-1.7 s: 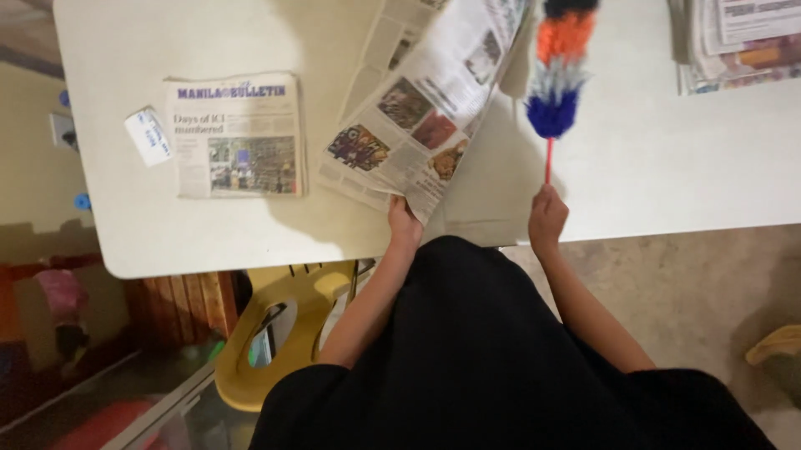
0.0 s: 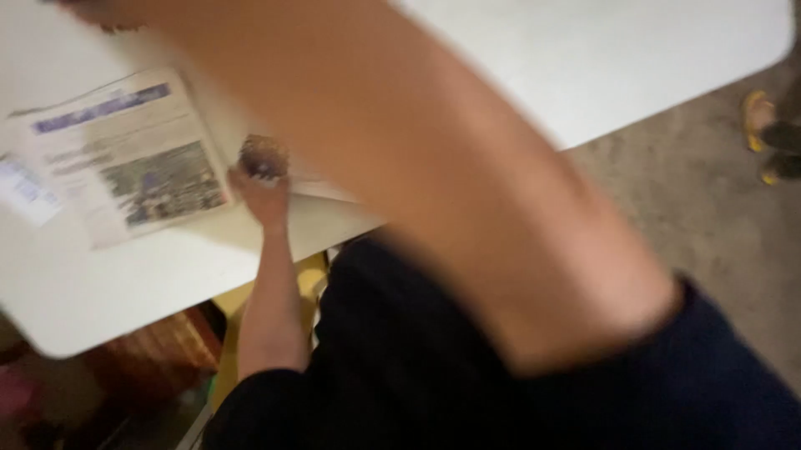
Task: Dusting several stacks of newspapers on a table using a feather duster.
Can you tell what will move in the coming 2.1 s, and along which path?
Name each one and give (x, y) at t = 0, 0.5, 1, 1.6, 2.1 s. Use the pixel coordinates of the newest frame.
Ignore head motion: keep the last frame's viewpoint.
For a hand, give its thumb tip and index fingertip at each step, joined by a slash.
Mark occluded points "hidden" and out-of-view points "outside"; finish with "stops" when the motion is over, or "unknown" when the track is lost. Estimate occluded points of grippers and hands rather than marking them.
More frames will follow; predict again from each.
multicolored feather duster: hidden (321, 137) outside (394, 68) (484, 25)
newspaper with 'The French master stylist' page: (294, 156) (364, 65) (363, 77) (367, 74) (361, 82)
left hand: (292, 168)/(248, 154) (289, 179)/(279, 176) (316, 198)/(316, 191) (338, 207)/(317, 190) (315, 216)/(310, 191)

